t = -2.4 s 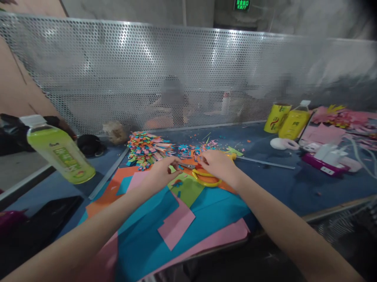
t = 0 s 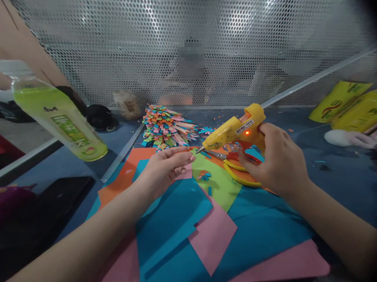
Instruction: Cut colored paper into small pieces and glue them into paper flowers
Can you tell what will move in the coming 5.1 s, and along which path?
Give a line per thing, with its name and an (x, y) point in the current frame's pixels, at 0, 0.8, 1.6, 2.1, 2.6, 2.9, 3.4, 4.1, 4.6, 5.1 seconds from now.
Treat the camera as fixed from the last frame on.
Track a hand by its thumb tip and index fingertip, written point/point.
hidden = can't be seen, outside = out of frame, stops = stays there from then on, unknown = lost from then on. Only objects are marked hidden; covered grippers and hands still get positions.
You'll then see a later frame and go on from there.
yellow hot glue gun: (240, 130) (237, 132) (236, 132) (237, 133) (235, 133) (238, 130) (266, 141) (270, 151) stops
small pink paper petal: (193, 157) (196, 160) (196, 160) (196, 159) (195, 159) (195, 158) (194, 158) (198, 162) stops
left hand: (191, 156)/(190, 149) (196, 161)/(187, 149) (194, 160)/(186, 149) (195, 160)/(185, 148) (195, 160)/(183, 148) (194, 157)/(181, 145) (199, 158)/(182, 141) (203, 161)/(190, 142) (203, 162)/(188, 139) (204, 162)/(187, 138)
right hand: (242, 149)/(248, 129) (241, 150)/(243, 131) (244, 149)/(242, 133) (243, 149)/(244, 134) (243, 149)/(246, 135) (245, 146)/(248, 129) (253, 142)/(258, 140) (233, 159)/(214, 136) (235, 168)/(213, 163) (233, 184)/(215, 192)

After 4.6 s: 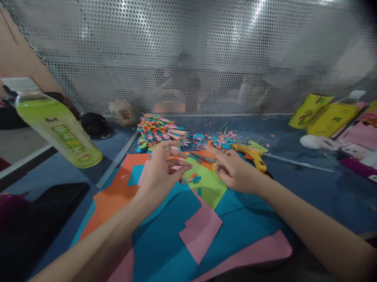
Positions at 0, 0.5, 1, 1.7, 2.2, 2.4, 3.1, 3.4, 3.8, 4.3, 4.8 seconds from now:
orange and blue paper flower: (194, 179) (194, 179) (194, 179) (194, 179) (193, 187) (196, 184) (205, 172) (208, 173) (204, 174) (203, 177) (204, 177)
small pink paper petal: (190, 167) (189, 167) (184, 167) (187, 169) (190, 173) (191, 175) (196, 180) stops
left hand: (192, 166)/(179, 146) (193, 166)/(179, 145) (185, 166)/(179, 148) (186, 169)/(181, 150) (182, 166)/(178, 148) (179, 164)/(176, 148) (197, 178)/(186, 156) (196, 178)/(186, 156) (196, 178)/(186, 155) (195, 179)/(189, 155) (195, 179)/(192, 156)
right hand: (221, 171)/(202, 167) (219, 185)/(203, 193) (201, 185)/(191, 161) (206, 170)/(201, 159) (196, 194)/(187, 179) (199, 185)/(188, 177) (204, 175)/(206, 160) (204, 178)/(207, 158) (204, 177)/(207, 161) (204, 181)/(205, 164) (205, 181)/(205, 165)

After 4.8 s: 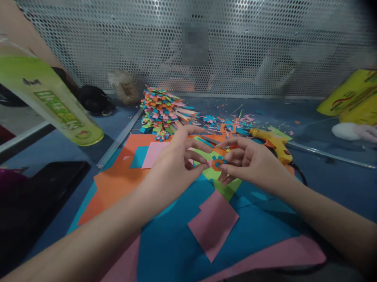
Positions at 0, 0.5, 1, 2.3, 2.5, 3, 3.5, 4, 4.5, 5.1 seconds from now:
orange and blue paper flower: (218, 163) (219, 161) (220, 155) (220, 154) (220, 155) (221, 152) (220, 145) (218, 148) (226, 140) (238, 128)
small pink paper petal: (210, 164) (211, 162) (213, 156) (214, 153) (214, 154) (215, 150) (215, 140) (213, 143) hidden hidden
left hand: (208, 165)/(206, 136) (209, 162)/(204, 134) (215, 158)/(199, 133) (214, 155)/(198, 132) (214, 154)/(199, 133) (210, 147)/(194, 129) (227, 159)/(211, 138) (225, 158)/(211, 143) (203, 144)/(199, 131) (194, 128)/(191, 114)
right hand: (219, 167)/(220, 149) (220, 166)/(220, 148) (220, 159)/(224, 145) (220, 158)/(225, 145) (220, 159)/(226, 145) (221, 157)/(224, 146) (225, 148)/(218, 137) (221, 152)/(214, 134) (230, 140)/(228, 132) (247, 127)/(251, 124)

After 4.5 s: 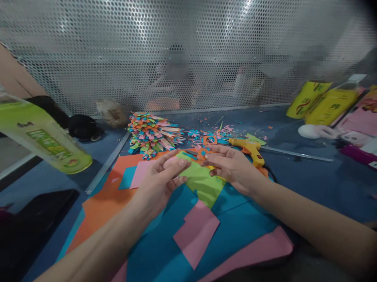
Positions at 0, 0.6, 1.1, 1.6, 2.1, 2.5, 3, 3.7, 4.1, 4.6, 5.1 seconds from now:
orange and blue paper flower: (203, 156) (211, 144) (227, 128) (211, 143) (198, 167) stops
left hand: (183, 162)/(180, 150) (171, 151)/(169, 139) (167, 154)/(160, 142) (140, 140)/(138, 137) (187, 169)/(191, 169) (189, 169)/(191, 170) (191, 169)/(190, 171) (190, 165)/(178, 141) (190, 164)/(180, 144) (189, 163)/(181, 145) (191, 171)/(185, 146)
right hand: (204, 156)/(204, 149) (215, 144)/(220, 141) (229, 130)/(236, 128) (214, 144)/(219, 141) (199, 171)/(205, 168) (199, 172)/(204, 168) (199, 173)/(203, 168) (200, 172)/(203, 169) (200, 172)/(203, 168) (201, 171)/(204, 167) (199, 174)/(204, 168)

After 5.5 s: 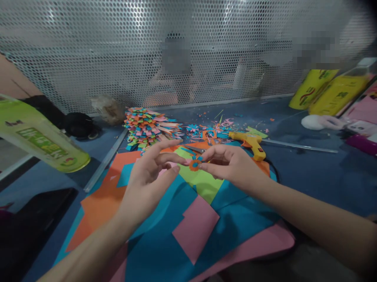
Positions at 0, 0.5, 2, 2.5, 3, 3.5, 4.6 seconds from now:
orange and blue paper flower: (195, 164) (195, 165) (200, 156) (203, 184) (206, 196) (205, 196) (203, 197)
small pink paper petal: (188, 163) (189, 162) (193, 151) (194, 190) (198, 203) (194, 204) (193, 203)
left hand: (182, 164)/(180, 142) (184, 164)/(178, 139) (150, 135)/(140, 133) (176, 169)/(169, 202) (194, 201)/(188, 218) (191, 197)/(181, 215) (193, 197)/(179, 217)
right hand: (197, 168)/(202, 163) (198, 168)/(203, 163) (201, 162)/(207, 159) (219, 188)/(213, 194) (219, 204)/(221, 215) (219, 200)/(219, 215) (214, 195)/(215, 210)

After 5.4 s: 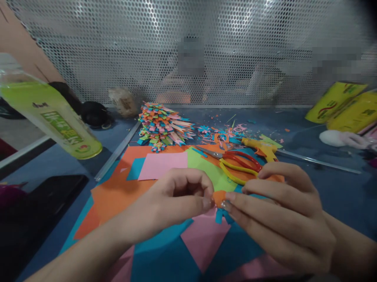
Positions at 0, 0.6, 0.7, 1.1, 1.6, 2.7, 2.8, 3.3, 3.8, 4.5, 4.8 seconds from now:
orange and blue paper flower: (221, 203) (220, 202) (219, 202) (224, 166) (218, 165) (216, 170) (216, 170) (217, 170) (215, 172) (224, 170) (227, 167)
small pink paper petal: (211, 210) (209, 208) (209, 206) (216, 163) (213, 159) (210, 164) (210, 164) (210, 165) (210, 167) (216, 171) (217, 168)
left hand: (215, 201)/(208, 207) (211, 201)/(209, 202) (207, 195)/(209, 197) (205, 171)/(206, 143) (208, 170)/(207, 142) (203, 171)/(209, 149) (202, 171)/(208, 149) (204, 175)/(209, 148) (206, 174)/(209, 147) (213, 172)/(205, 147) (210, 174)/(205, 149)
right hand: (238, 216)/(235, 223) (238, 218)/(234, 223) (240, 216)/(234, 220) (227, 171)/(233, 171) (219, 168)/(227, 167) (219, 174)/(226, 173) (219, 174)/(226, 173) (219, 173)/(225, 172) (215, 180)/(211, 165) (218, 173)/(220, 174) (221, 170)/(222, 169)

